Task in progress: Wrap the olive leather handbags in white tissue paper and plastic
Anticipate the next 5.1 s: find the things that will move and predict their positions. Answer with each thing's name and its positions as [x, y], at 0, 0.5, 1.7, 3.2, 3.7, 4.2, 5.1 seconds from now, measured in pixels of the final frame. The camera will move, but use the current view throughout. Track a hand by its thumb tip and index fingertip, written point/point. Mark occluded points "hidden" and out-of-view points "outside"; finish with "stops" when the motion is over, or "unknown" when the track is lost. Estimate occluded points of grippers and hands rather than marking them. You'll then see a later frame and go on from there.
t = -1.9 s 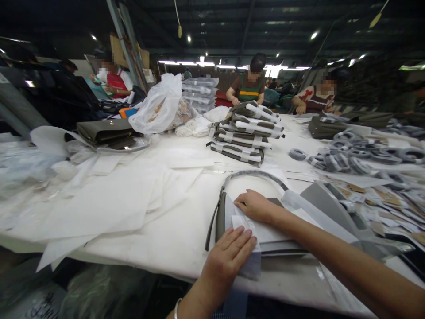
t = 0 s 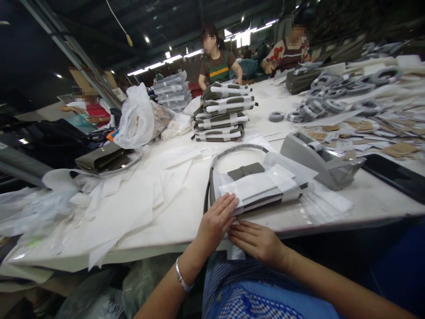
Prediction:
olive handbag wrapped in tissue: [254, 187] [255, 187] [248, 186] [247, 183] [248, 184] [241, 186] [241, 185]
white tissue paper strip: [233, 225] [241, 236] [232, 192] [230, 192] [230, 190] [228, 194] [231, 196]
piece of clear tape: hidden hidden hidden [375, 156] [368, 174] [242, 189] [226, 193]
left hand: [233, 215]/[240, 200] [231, 210]/[239, 199] [224, 217]/[236, 199] [231, 209]/[234, 194] [232, 210]/[231, 195] stops
right hand: [241, 243]/[230, 239] [251, 261]/[239, 256] [229, 189]/[231, 183] [388, 150]/[394, 156] [374, 181]/[368, 179] [249, 193]/[253, 194] [229, 190]/[230, 189]

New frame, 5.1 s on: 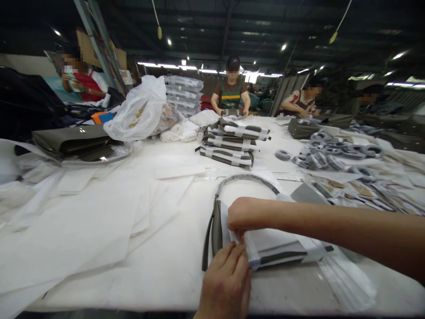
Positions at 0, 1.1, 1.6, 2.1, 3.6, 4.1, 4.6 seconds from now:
olive handbag wrapped in tissue: [262, 234] [263, 238] [255, 235] [266, 235] hidden hidden [316, 189]
coiled wrapped shoulder strap: [283, 155] [283, 155] [283, 155] [283, 155] [283, 155] [286, 149] [350, 182]
right hand: [242, 234]/[242, 233] [231, 227]/[226, 205] [227, 204]/[231, 211] [310, 231]/[307, 218] [300, 157]/[300, 155] [286, 150]/[287, 150] [415, 162]/[376, 176]

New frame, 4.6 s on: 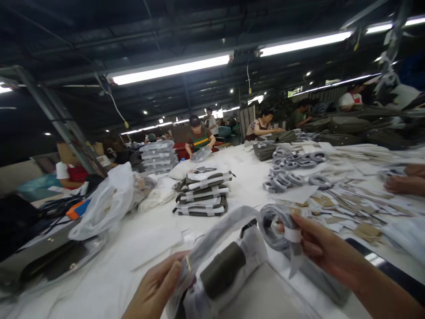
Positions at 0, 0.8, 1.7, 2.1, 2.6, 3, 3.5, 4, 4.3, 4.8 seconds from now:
olive handbag wrapped in tissue: [224, 275] outside [236, 312] [248, 286] [250, 288] [242, 310] outside outside outside outside
coiled wrapped shoulder strap: [277, 228] [209, 253] [232, 267] [212, 228] [215, 257] [222, 256] [232, 263] [231, 265] [229, 261] [239, 251]
brown cardboard piece with white band: hidden hidden hidden hidden [313, 217] [288, 257] [247, 278] [239, 287] [237, 292] [233, 276]
left hand: [184, 257]/[196, 269] [211, 259]/[206, 249] [227, 273]/[227, 255] [211, 233]/[199, 213] [212, 260]/[200, 238] [220, 249]/[219, 235] [234, 271]/[234, 248] [234, 276]/[240, 267] [226, 271]/[235, 264] [231, 287]/[239, 254]
right hand: [291, 212]/[281, 226] [217, 258]/[221, 249] [250, 270]/[241, 263] [306, 224]/[305, 223] [308, 224]/[312, 222] [309, 273]/[300, 279] [245, 280]/[232, 282] [248, 273]/[236, 276] [247, 291]/[231, 284] [236, 269]/[235, 285]

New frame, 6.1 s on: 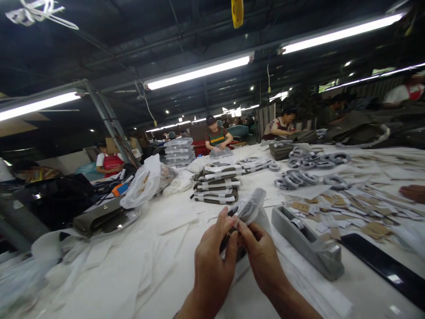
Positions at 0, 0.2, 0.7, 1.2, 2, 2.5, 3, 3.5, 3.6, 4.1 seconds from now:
coiled wrapped shoulder strap: [242, 219] [240, 217] [221, 223] [217, 221] [223, 222] [237, 213] [234, 215] [235, 219] [234, 219] [240, 217]
brown cardboard piece with white band: [234, 227] [235, 222] [222, 221] [220, 220] [225, 221] [236, 221] [235, 222] [234, 222] [232, 221] [239, 224]
piece of clear tape: hidden hidden hidden [326, 237] [321, 248] [235, 221] [233, 222] [234, 221] [233, 221] [237, 224]
left hand: [230, 235]/[227, 211] [232, 228]/[232, 217] [229, 219]/[224, 212] [226, 217]/[219, 209] [231, 217]/[225, 210] [233, 226]/[231, 215] [230, 226]/[229, 217] [232, 221]/[232, 216] [233, 223]/[232, 217] [238, 231]/[235, 221]
right hand: [238, 222]/[237, 234] [238, 223]/[235, 231] [299, 224]/[296, 221] [324, 228]/[320, 236] [321, 256]/[317, 259] [235, 223]/[238, 235] [238, 226]/[235, 235] [236, 222]/[233, 221] [238, 223]/[235, 222] [242, 222]/[236, 212]

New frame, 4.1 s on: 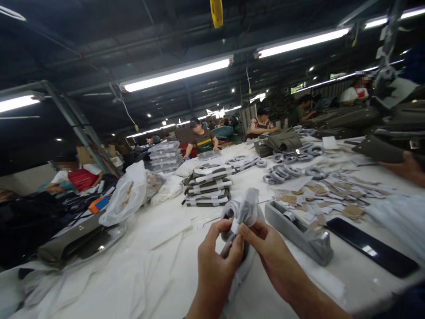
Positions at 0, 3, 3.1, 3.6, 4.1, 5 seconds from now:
olive handbag wrapped in tissue: [240, 261] [231, 259] stops
coiled wrapped shoulder strap: [236, 219] [245, 267] stops
brown cardboard piece with white band: [236, 227] [250, 258] [250, 258] [250, 258] [250, 258] hidden
hang tag with string: hidden [282, 185] [279, 174] [275, 215] [264, 233] [247, 249]
left hand: [237, 235]/[232, 225] [239, 215]/[241, 213] [242, 207]/[244, 205] [283, 207]/[280, 200] [269, 215]/[262, 213] [244, 203]/[241, 205]
right hand: [241, 226]/[233, 215] [282, 174]/[282, 176] [282, 170]/[281, 173] [273, 193]/[269, 198] [271, 205]/[248, 198] [252, 245]/[245, 221]

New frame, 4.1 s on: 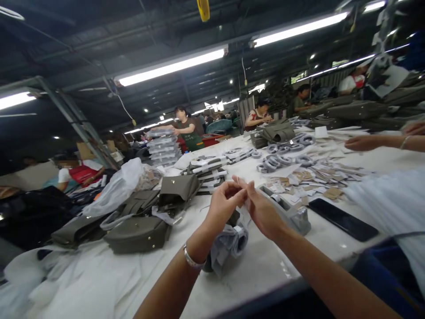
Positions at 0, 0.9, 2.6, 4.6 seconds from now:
hang tag with string: [244, 204] [231, 217] [233, 271] hidden
left hand: [248, 189]/[245, 189] [229, 181]/[227, 184] [218, 227]/[221, 227] [188, 203]/[191, 200]
right hand: [250, 181]/[234, 178] [235, 215]/[232, 198] [216, 244]/[218, 252] unknown

